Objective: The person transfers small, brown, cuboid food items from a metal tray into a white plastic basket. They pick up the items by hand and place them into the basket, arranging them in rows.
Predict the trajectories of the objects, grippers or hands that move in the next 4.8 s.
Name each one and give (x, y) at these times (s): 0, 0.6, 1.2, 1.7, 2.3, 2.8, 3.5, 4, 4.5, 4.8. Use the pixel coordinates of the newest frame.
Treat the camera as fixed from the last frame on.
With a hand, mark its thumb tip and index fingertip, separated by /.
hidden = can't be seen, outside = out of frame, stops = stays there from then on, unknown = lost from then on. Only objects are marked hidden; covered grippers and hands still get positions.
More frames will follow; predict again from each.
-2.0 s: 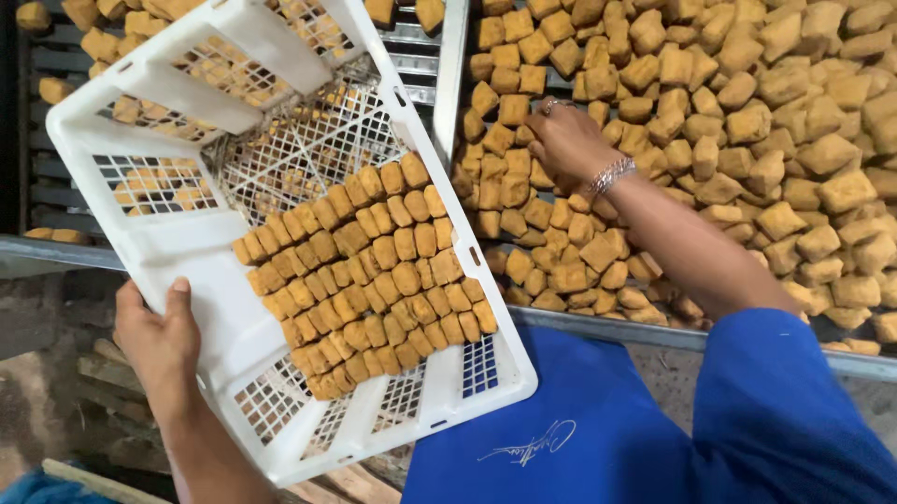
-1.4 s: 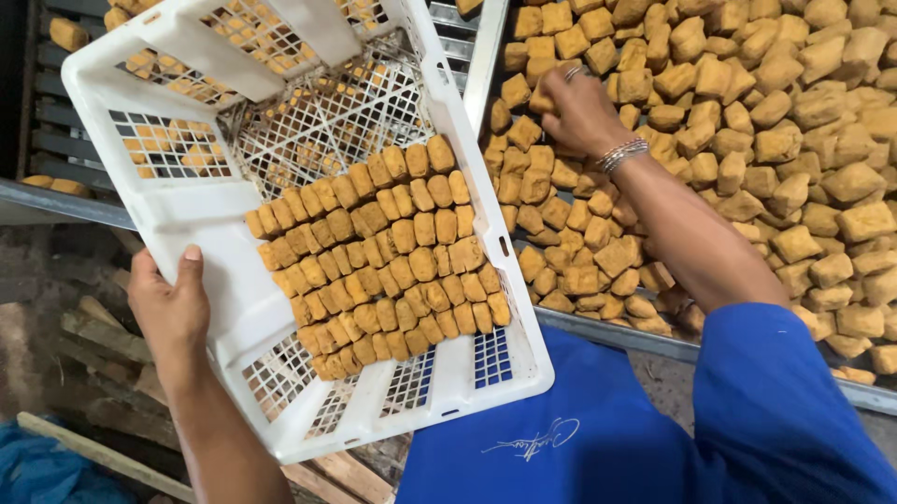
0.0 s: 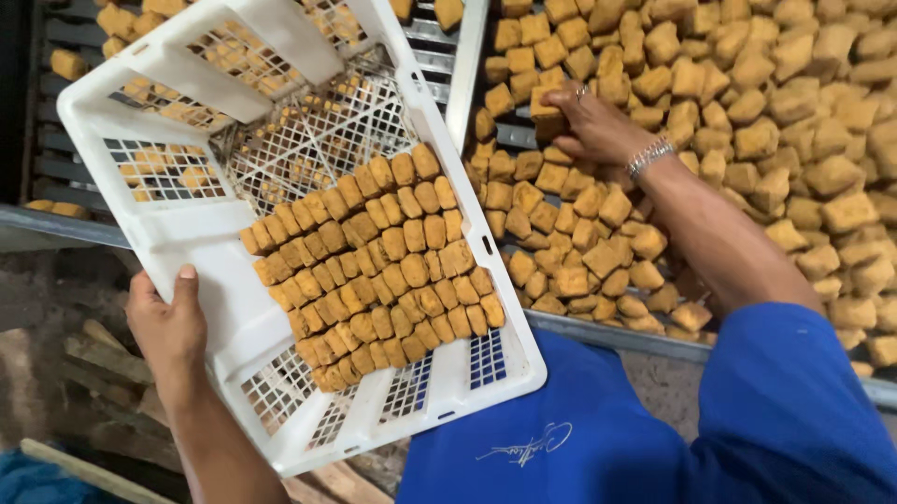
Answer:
white plastic basket: (306, 217) (292, 213) (333, 234) (337, 217) (316, 203) (310, 197) (312, 193) (313, 189) (312, 196) (313, 200)
stack of fried tofu pieces: (548, 109) (530, 129) (549, 34) (361, 126) (370, 134) (375, 129) (380, 125) (378, 123) (377, 128) (375, 132)
stack of fried tofu pieces: hidden hidden hidden hidden hidden (549, 131) (541, 157) (519, 168) (564, 64) (551, 53)
left hand: (186, 262)/(171, 257) (179, 258)/(165, 255) (173, 239)/(129, 224) (313, 148)/(322, 137) (332, 150)/(322, 140) stops
right hand: (554, 135)/(543, 95) (536, 171)/(526, 131) (514, 107)/(547, 5) (334, 151)/(315, 142) (363, 87)/(341, 87) (543, 143)/(555, 128) (549, 178)/(546, 150) (522, 192)/(517, 155) (545, 92)/(570, 52) (541, 81)/(554, 31)

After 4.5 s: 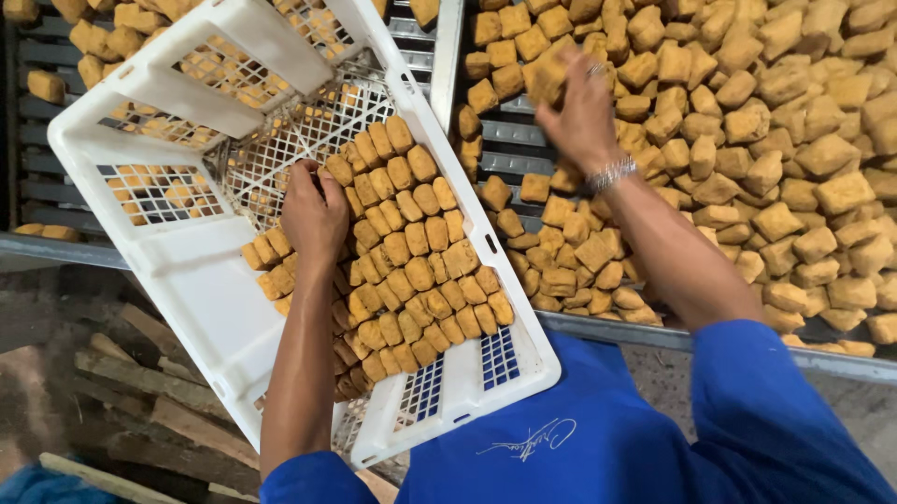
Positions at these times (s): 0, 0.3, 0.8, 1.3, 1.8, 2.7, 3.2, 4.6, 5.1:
stack of fried tofu pieces: (552, 73) (539, 60) (561, 90) (530, 175) (524, 87) (284, 193) (292, 186) (285, 190) (285, 190)
stack of fried tofu pieces: hidden hidden hidden hidden hidden hidden hidden (596, 185) (574, 131)
left hand: (323, 171)/(314, 167) (323, 172)/(312, 166) (323, 171)/(312, 163) (317, 167)/(313, 162) (200, 138)/(200, 128) (236, 153)/(261, 187) (257, 165)/(221, 148) (175, 221)/(146, 203) (172, 220)/(147, 202)
right hand: (535, 101)/(557, 61) (530, 88)/(541, 39) (546, 114)/(571, 68) (547, 209)/(528, 175) (512, 142)/(519, 55) (297, 195)/(291, 178) unknown

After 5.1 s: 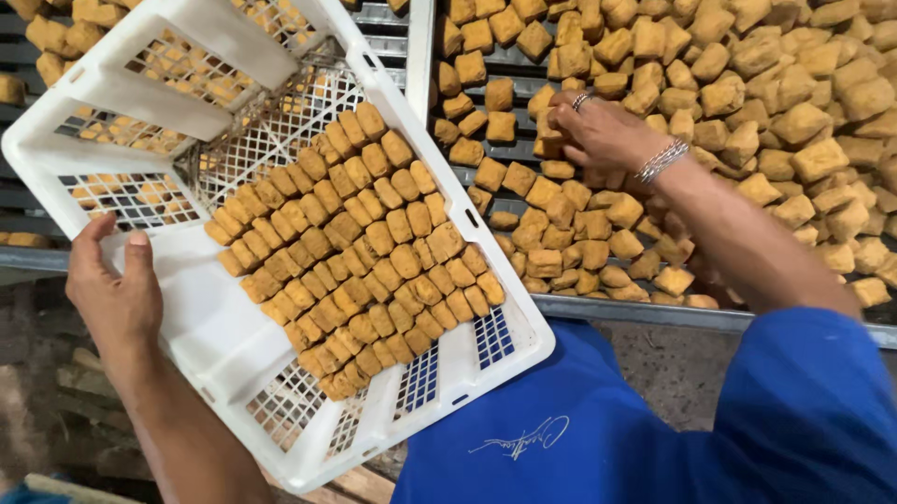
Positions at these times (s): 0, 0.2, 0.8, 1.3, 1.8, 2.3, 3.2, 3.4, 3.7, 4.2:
white plastic basket: (280, 231) (285, 243) (282, 240) (276, 230) (310, 242) (287, 242) (307, 234) (282, 224) (274, 223) (263, 223)
stack of fried tofu pieces: (552, 123) (544, 116) (492, 163) (522, 105) (506, 168) outside (312, 114) (300, 105) (303, 113) (300, 113)
stack of fried tofu pieces: hidden hidden hidden hidden hidden hidden hidden hidden (517, 38) (551, 53)
left hand: (141, 242)/(112, 225) (137, 247)/(113, 234) (136, 248)/(112, 234) (131, 240)/(108, 227) (156, 207)/(121, 190) (149, 163)/(129, 145) (269, 146)/(256, 124) (266, 146)/(245, 125) stops
right hand: (565, 151)/(559, 125) (543, 143)/(543, 118) (487, 190)/(492, 151) (505, 156)/(523, 110) (520, 203)/(500, 174) (381, 84)/outside (255, 71)/(240, 65) unknown

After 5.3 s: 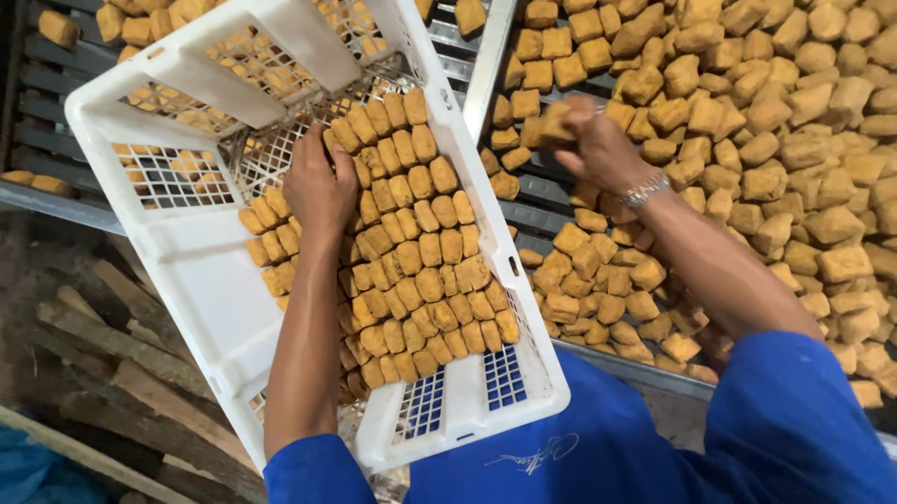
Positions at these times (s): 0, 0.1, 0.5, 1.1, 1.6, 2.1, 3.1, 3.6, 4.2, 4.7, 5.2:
white plastic basket: (320, 227) (318, 223) (314, 217) (314, 229) (320, 229) (334, 241) (314, 234) (314, 234) (314, 234) (314, 234) (315, 207)
stack of fried tofu pieces: (552, 126) (535, 127) (584, 65) (552, 73) (544, 104) (548, 126) (280, 167) (279, 150) (293, 155) (282, 164) (275, 160)
left hand: (334, 148)/(317, 123) (334, 148)/(316, 123) (335, 149)/(319, 125) (335, 148)/(318, 126) (334, 148)/(316, 125) (328, 143)/(314, 123) (208, 112)/(233, 135) (236, 144)/(249, 162) (251, 160)/(254, 155) (273, 147)/(258, 146) (154, 178)/(153, 167)
right hand: (556, 140)/(562, 123) (543, 139)/(543, 124) (564, 105)/(591, 63) (527, 102)/(557, 63) (515, 132)/(548, 83) (518, 158)/(565, 109) (281, 171)/(264, 159) (301, 157)/(290, 134) (310, 146)/(290, 131) unknown

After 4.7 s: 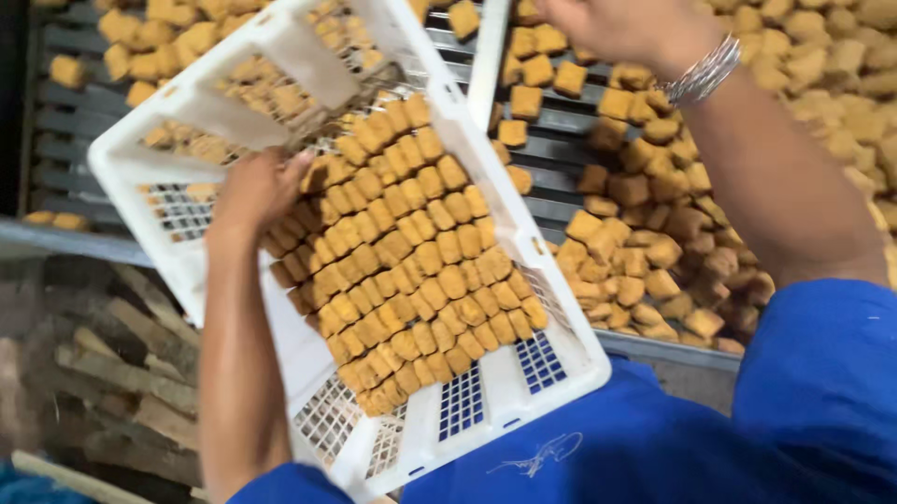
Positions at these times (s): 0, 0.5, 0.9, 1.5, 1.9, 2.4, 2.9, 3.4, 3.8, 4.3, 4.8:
white plastic basket: (350, 235) (355, 208) (346, 208) (346, 220) (350, 229) (350, 232) (353, 223) (372, 236) (364, 245) stops
stack of fried tofu pieces: hidden hidden (587, 174) (631, 140) (605, 173) (569, 158) (534, 137) (548, 111) (534, 73) (354, 99) (357, 107)
left hand: (306, 156)/(289, 156) (201, 184)/(198, 174) (187, 183)/(194, 182) (206, 188)/(210, 192) (215, 190)/(213, 191) (214, 197)/(213, 194) (210, 199)/(207, 190) (226, 199)/(216, 184) (397, 166)/(387, 146) (400, 172)/(385, 164) (322, 113)/(317, 108)

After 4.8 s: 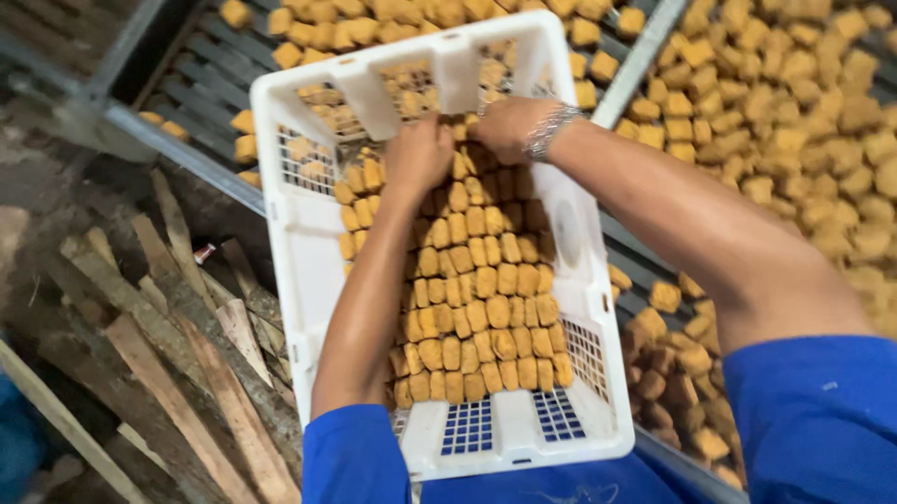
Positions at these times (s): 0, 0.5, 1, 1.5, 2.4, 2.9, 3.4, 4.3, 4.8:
white plastic basket: (442, 252) (422, 234) (429, 220) (427, 221) (418, 230) (427, 234) (422, 228) (427, 237) (442, 260)
stack of fried tofu pieces: (474, 133) (468, 119) (479, 117) (481, 117) (481, 122) (481, 123) (480, 117) (483, 111) hidden
stack of fried tofu pieces: hidden hidden (640, 249) (682, 232) (683, 150) (635, 150) (607, 178) (691, 135) (425, 43)
left hand: (442, 129)/(436, 122) (436, 135)/(421, 112) (447, 133)/(434, 110) (446, 132)/(433, 113) (444, 136)/(431, 116) (444, 136)/(431, 114) (440, 136)/(429, 115) (414, 107)/(411, 104) (412, 133)/(411, 133)
right hand: (498, 134)/(479, 132) (642, 159)/(640, 139) (646, 247)/(649, 239) (672, 246)/(694, 230) (665, 161)/(695, 140) (630, 167)/(655, 134) (588, 200)/(629, 166) (633, 189)/(722, 110) (422, 102)/outside

